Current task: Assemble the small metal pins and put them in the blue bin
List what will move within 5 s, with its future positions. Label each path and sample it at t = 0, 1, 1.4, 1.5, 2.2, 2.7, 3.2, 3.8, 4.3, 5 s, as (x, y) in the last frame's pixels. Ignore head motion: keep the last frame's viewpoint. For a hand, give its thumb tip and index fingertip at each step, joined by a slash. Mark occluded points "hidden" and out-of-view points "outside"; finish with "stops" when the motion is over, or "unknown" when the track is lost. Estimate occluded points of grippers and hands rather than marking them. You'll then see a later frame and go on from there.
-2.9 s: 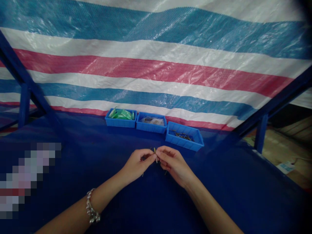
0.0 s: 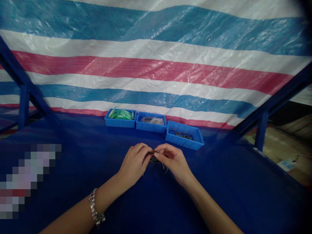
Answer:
small metal pin: (154, 152) (153, 151) (153, 151) (153, 150) (176, 137) hidden hidden hidden hidden hidden
small metal pin: hidden (168, 170) (168, 170) (168, 170) (168, 170) (168, 170) (168, 170) (162, 160) (157, 157) (158, 155)
left hand: (151, 155)/(153, 154) (150, 152)/(151, 151) (150, 152)/(151, 151) (149, 152)/(151, 151) (148, 154)/(152, 151) (148, 155)/(153, 152) (147, 155)/(153, 152) (150, 160)/(156, 155) (157, 160)/(157, 159) (155, 157)/(155, 157)
right hand: (155, 155)/(155, 152) (157, 151)/(156, 152) (156, 151)/(157, 152) (156, 152)/(156, 152) (175, 140)/(174, 138) (192, 136)/(191, 135) (170, 159)/(168, 157) (168, 162)/(167, 162) (161, 160)/(162, 159) (161, 158)/(160, 157)

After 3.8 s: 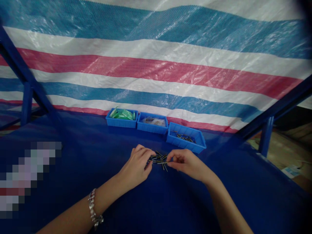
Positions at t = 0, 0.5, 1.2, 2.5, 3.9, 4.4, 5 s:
small metal pin: (163, 162) (158, 159) (159, 157) (158, 156) (185, 137) hidden hidden
left hand: (151, 161)/(156, 157) (158, 162)/(157, 161) (155, 159)/(156, 159) (155, 158)/(156, 157) (153, 159)/(155, 156) (152, 160)/(155, 157) (150, 160)/(155, 158)
right hand: (168, 164)/(167, 165) (162, 162)/(163, 161) (162, 160)/(161, 159) (160, 159)/(159, 158) (189, 140)/(188, 137) (190, 142)/(191, 136) (166, 165)/(164, 163)

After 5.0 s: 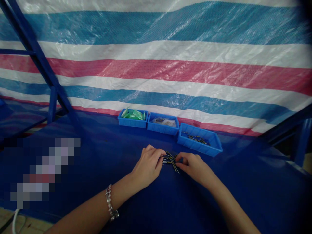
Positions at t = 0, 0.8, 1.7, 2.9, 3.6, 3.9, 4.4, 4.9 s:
small metal pin: (178, 163) (171, 154) stops
right hand: (178, 166)/(176, 164) (177, 152)/(175, 152) (173, 155)/(172, 152) (171, 157)/(169, 156) (172, 155)/(170, 154) (172, 154)/(169, 157) (172, 152)/(172, 163) (172, 153)/(173, 162)

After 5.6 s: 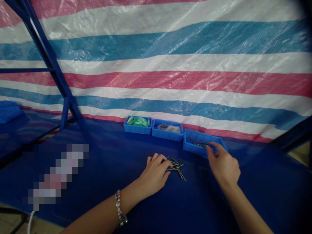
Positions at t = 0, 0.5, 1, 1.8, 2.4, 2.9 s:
left hand: (169, 173)/(173, 169) (163, 166)/(167, 165) (165, 168)/(169, 166) (170, 163)/(169, 162) (168, 162)/(168, 163) (164, 158)/(165, 161)
right hand: (209, 148)/(211, 144) (176, 169)/(175, 169) (177, 169)/(177, 170) (177, 164)/(174, 164) (173, 160)/(172, 163) (171, 156)/(172, 166)

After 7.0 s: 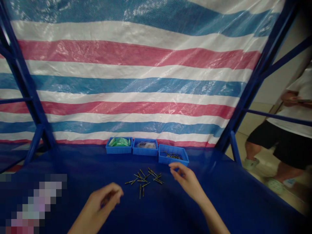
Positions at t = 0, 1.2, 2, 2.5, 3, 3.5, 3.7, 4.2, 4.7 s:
small metal pin: (158, 182) (158, 182) (157, 180) (153, 177) (150, 181) (148, 184) (148, 185) (150, 185) (152, 181)
left hand: (124, 185)/(124, 191) (134, 179)/(134, 178) (141, 177)/(141, 178) (141, 176)/(140, 177) (144, 186)/(143, 183) (146, 185)/(146, 184) (147, 187)/(146, 185) (146, 186)/(145, 184) (81, 183)/(70, 178)
right hand: (173, 173)/(169, 169) (178, 169)/(178, 168) (159, 183)/(159, 181) (157, 180)/(155, 180) (155, 181)/(153, 179) (150, 183)/(147, 183) (150, 183)/(148, 185) (153, 181)/(151, 183) (153, 181)/(151, 183)

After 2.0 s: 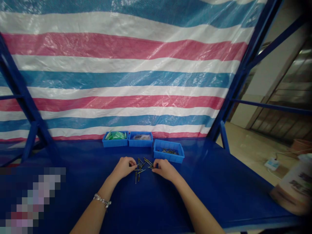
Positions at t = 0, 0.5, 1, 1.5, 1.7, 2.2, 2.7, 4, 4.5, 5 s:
small metal pin: (151, 168) (148, 166) (144, 169) (142, 171) (142, 172) (144, 172) (146, 169) (143, 169) stops
left hand: (136, 166)/(136, 167) (136, 166)/(136, 166) (139, 173)/(138, 171) (141, 173)/(140, 172) (141, 173)/(141, 173) (141, 173)/(140, 171) (79, 174)/(68, 170) (138, 169)/(139, 171) (139, 170)/(139, 169) (138, 169)/(138, 167)
right hand: (154, 170)/(154, 169) (151, 168)/(150, 169) (149, 169)/(148, 167) (145, 170)/(142, 171) (145, 171)/(143, 172) (147, 168)/(145, 171) (147, 168)/(145, 171) (146, 169)/(144, 169) stops

